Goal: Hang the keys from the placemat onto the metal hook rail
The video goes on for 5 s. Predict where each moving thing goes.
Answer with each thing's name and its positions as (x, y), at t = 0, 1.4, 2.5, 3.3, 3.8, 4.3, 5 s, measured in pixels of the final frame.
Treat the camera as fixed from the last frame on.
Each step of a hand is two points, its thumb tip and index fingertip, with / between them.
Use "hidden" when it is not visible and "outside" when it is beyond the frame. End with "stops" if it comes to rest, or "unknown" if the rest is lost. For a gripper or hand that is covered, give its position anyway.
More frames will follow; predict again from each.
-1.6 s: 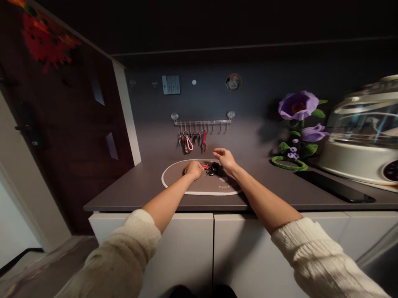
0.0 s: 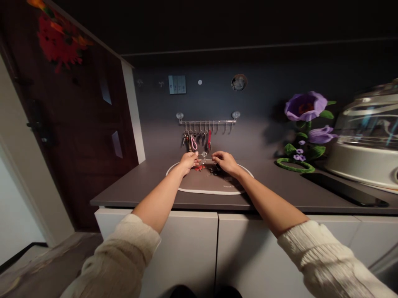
small silver key on ring: (204, 156) (210, 154) (218, 141) (215, 136) (214, 139) stops
left hand: (198, 153)/(199, 156) (204, 154)/(203, 157) (204, 158)/(205, 160) (202, 156)/(203, 159) (202, 156)/(203, 160) (202, 156)/(203, 160) (205, 159)/(208, 161)
right hand: (213, 158)/(211, 157) (213, 152)/(212, 152) (217, 136)/(220, 136) (215, 130)/(217, 128) (213, 137)/(216, 133) (213, 142)/(216, 138) (218, 146)/(218, 144)

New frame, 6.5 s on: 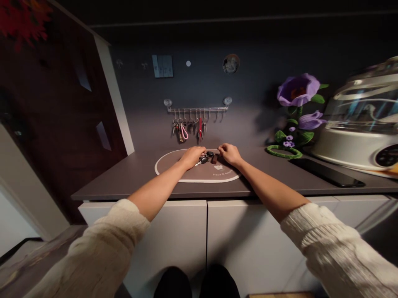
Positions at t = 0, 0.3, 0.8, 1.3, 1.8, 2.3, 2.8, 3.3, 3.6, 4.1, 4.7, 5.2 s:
bunch of metal keys with dark head: (203, 159) (201, 157) (200, 153) (201, 153) (205, 154) (207, 147) (209, 126) (209, 124) (209, 125) stops
left hand: (203, 154)/(206, 156) (201, 149)/(204, 149) (200, 143)/(202, 142) (205, 144)/(204, 143) (203, 145)/(204, 146) (200, 145)/(201, 148) (199, 146)/(201, 150) (199, 146)/(200, 151) (199, 146)/(200, 151) (199, 147)/(200, 151) (200, 148)/(201, 151) (200, 151)/(201, 152)
right hand: (220, 148)/(218, 151) (219, 148)/(217, 151) (212, 146)/(210, 146) (207, 148)/(206, 150) (209, 148)/(208, 149) (211, 140)/(211, 143) (212, 117)/(213, 121) (214, 116)/(214, 117) (214, 118)/(213, 118) (213, 122)/(213, 123) (217, 128)/(217, 127) (216, 149)/(216, 149)

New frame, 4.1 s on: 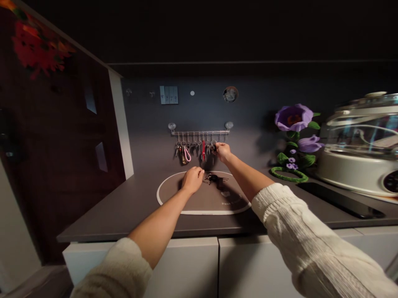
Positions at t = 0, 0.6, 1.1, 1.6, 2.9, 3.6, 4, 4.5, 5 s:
black keys with brown fob: (215, 180) (215, 180) (215, 180) (215, 181) (211, 176) (209, 178) (208, 178) (208, 177) (207, 175)
right hand: (214, 145)/(215, 145) (219, 151)/(219, 150) (220, 172)/(219, 172) (213, 178)/(214, 180) (213, 166)/(216, 167) (213, 168)/(212, 167) stops

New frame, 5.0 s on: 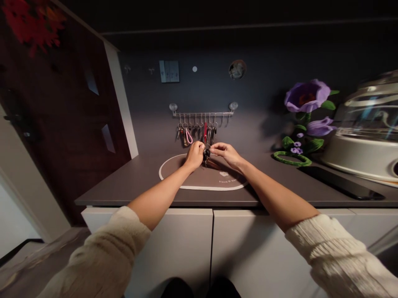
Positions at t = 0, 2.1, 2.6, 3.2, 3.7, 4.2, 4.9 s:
black keys with brown fob: (207, 156) (223, 135) stops
key with red tag: hidden hidden hidden (196, 163) (198, 161) (198, 161) (202, 156)
left hand: (202, 145)/(204, 149) (202, 150)/(203, 154) (200, 149)/(201, 153) (188, 152)/(192, 152) (197, 156)/(198, 156) (198, 158)/(198, 159) (201, 150)/(202, 151)
right hand: (211, 150)/(211, 149) (223, 127)/(226, 127) (225, 128)/(227, 128) (211, 147)/(211, 144) (209, 161)/(206, 161) (208, 161)/(205, 161) (204, 155)/(203, 155)

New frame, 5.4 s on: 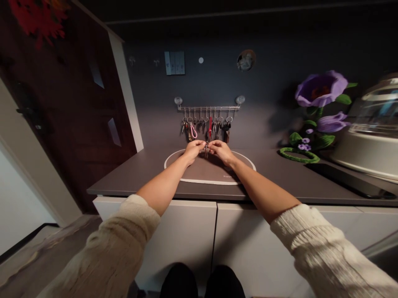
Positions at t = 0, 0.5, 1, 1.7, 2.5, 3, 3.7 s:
key with red tag: (206, 151) (208, 151) (217, 143) (240, 121) (238, 125) (234, 126) (234, 126)
left hand: (206, 143)/(206, 144) (207, 144)/(207, 144) (207, 147)/(206, 150) (211, 156)/(209, 159) (209, 157)/(208, 160) (209, 158)/(209, 157) (205, 168)/(187, 134)
right hand: (208, 146)/(209, 146) (209, 144)/(211, 146) (219, 136)/(220, 139) (239, 115)/(239, 116) (236, 123)/(236, 122) unknown

